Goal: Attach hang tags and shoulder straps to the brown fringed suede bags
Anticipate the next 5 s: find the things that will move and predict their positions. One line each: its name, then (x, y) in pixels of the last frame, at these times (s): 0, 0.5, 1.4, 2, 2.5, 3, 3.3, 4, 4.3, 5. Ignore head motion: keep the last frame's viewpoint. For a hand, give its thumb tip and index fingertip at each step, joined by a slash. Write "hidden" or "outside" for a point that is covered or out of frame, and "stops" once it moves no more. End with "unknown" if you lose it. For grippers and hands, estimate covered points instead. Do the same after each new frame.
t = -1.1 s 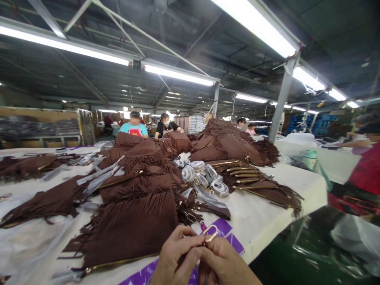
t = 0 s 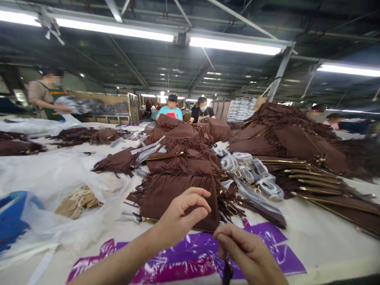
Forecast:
plastic-wrapped shoulder strap with gold clasps: (227, 268) (218, 240) (216, 241) (216, 244) (218, 245) (221, 243) (228, 257) (223, 248) (226, 215) (216, 206)
brown fringed suede bag: (177, 199) (181, 199) (178, 199) (178, 198) (179, 200) (179, 200) (178, 201) (176, 199) (172, 189) (164, 194)
left hand: (204, 215)/(207, 213) (168, 195)/(168, 202) (189, 213)/(196, 213) (189, 211)/(204, 202) (197, 213)/(205, 205) (202, 209)/(211, 208) (201, 207)/(208, 209) (201, 204)/(207, 208) (193, 181)/(192, 185) (200, 189)/(198, 191)
right hand: (220, 233)/(218, 246) (207, 215)/(209, 229) (206, 213)/(208, 222) (202, 211)/(205, 219) (205, 211)/(210, 219) (209, 211)/(212, 220) (213, 216)/(213, 221) (207, 201)/(205, 208) (201, 167)/(202, 172) (212, 175)/(211, 180)

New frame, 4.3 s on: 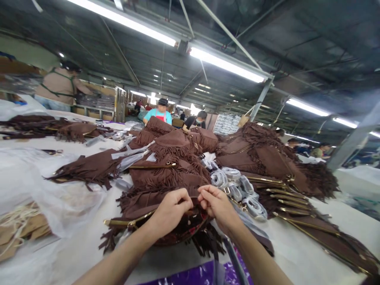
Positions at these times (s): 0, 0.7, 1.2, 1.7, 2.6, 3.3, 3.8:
plastic-wrapped shoulder strap with gold clasps: (230, 255) (215, 239) (206, 240) (201, 244) (202, 253) (196, 259) (191, 270)
brown fringed suede bag: (163, 215) (151, 222) (156, 223) (151, 226) (160, 229) stops
left hand: (190, 206)/(189, 211) (198, 217)/(195, 217) (201, 223)/(197, 222) (204, 222)/(199, 226) (200, 223)/(199, 224) (199, 224)/(200, 228) (196, 225)/(197, 232)
right hand: (200, 189)/(199, 193) (213, 200)/(207, 202) (202, 210)/(195, 210) (200, 212)/(195, 215) (211, 223)/(209, 233) (204, 229)/(200, 234) (202, 230)/(197, 238)

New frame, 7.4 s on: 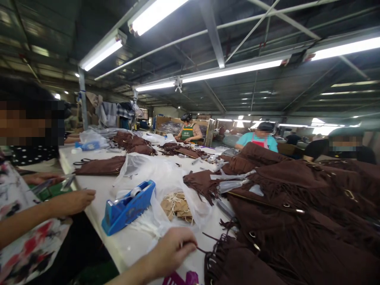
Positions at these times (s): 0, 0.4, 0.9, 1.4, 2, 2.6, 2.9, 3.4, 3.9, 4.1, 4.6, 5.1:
brown fringed suede bag: (240, 265) (240, 265) (240, 265) (240, 265) (240, 265) (240, 265) (240, 265) outside outside outside outside outside
kraft paper hang tag with white string: hidden (176, 206) (179, 195) outside hidden hidden hidden hidden hidden hidden hidden hidden
left hand: (191, 247)/(193, 251) (184, 191)/(182, 188) (187, 169)/(184, 170) (328, 248)/(318, 244) outside unknown

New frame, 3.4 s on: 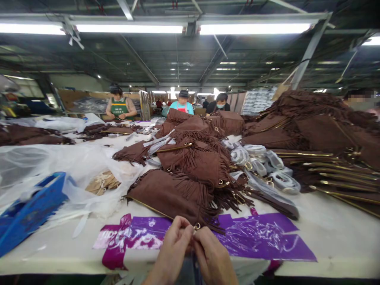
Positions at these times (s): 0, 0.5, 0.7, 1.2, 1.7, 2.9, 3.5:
plastic-wrapped shoulder strap with gold clasps: (193, 257) (184, 247) (181, 240) (180, 237) (187, 231) (190, 227) (187, 218)
brown fringed suede bag: (171, 198) (172, 194) (172, 192) (171, 192) (171, 191) (166, 185) (164, 182)
kraft paper hang tag with white string: hidden (225, 271) (221, 264) (213, 249) hidden (211, 236) (213, 204)
left hand: (194, 225)/(190, 233) (194, 229)/(185, 228) (188, 229)/(184, 225) (187, 225)/(183, 224) (184, 217)/(192, 211) (200, 212)/(199, 218) (194, 203)/(191, 205)
right hand: (196, 240)/(191, 248) (217, 231)/(217, 232) (208, 224)/(209, 226) (203, 230)/(201, 232) (197, 226)/(195, 232) (202, 204)/(201, 214) (225, 219)/(217, 198)

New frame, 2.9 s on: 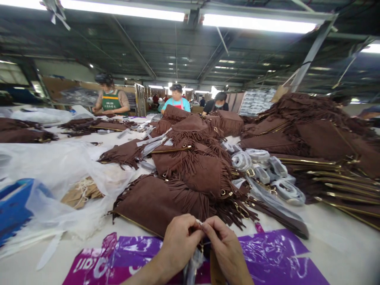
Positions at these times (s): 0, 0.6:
kraft paper hang tag with white string: (216, 268) (220, 227)
left hand: (202, 232)/(200, 240) (196, 226)/(192, 227)
right hand: (204, 223)/(203, 234) (235, 249)/(222, 218)

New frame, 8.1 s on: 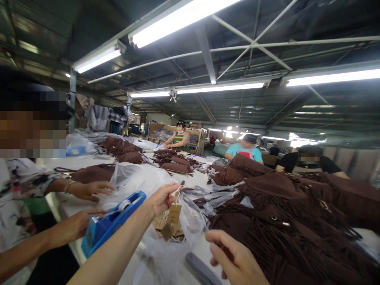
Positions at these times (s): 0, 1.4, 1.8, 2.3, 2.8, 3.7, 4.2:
kraft paper hang tag with white string: (174, 215) (186, 214) (198, 222) (250, 238) outside outside outside
kraft paper hang tag with white string: (169, 225) (173, 214) (172, 219) hidden hidden hidden hidden
brown fringed suede bag with wrist strap: (273, 257) (273, 257) (273, 257) (273, 257) (273, 257) outside outside
left hand: (181, 187)/(179, 191) (185, 218)/(184, 210) (172, 219)/(170, 216) (182, 225)/(191, 212) outside outside outside

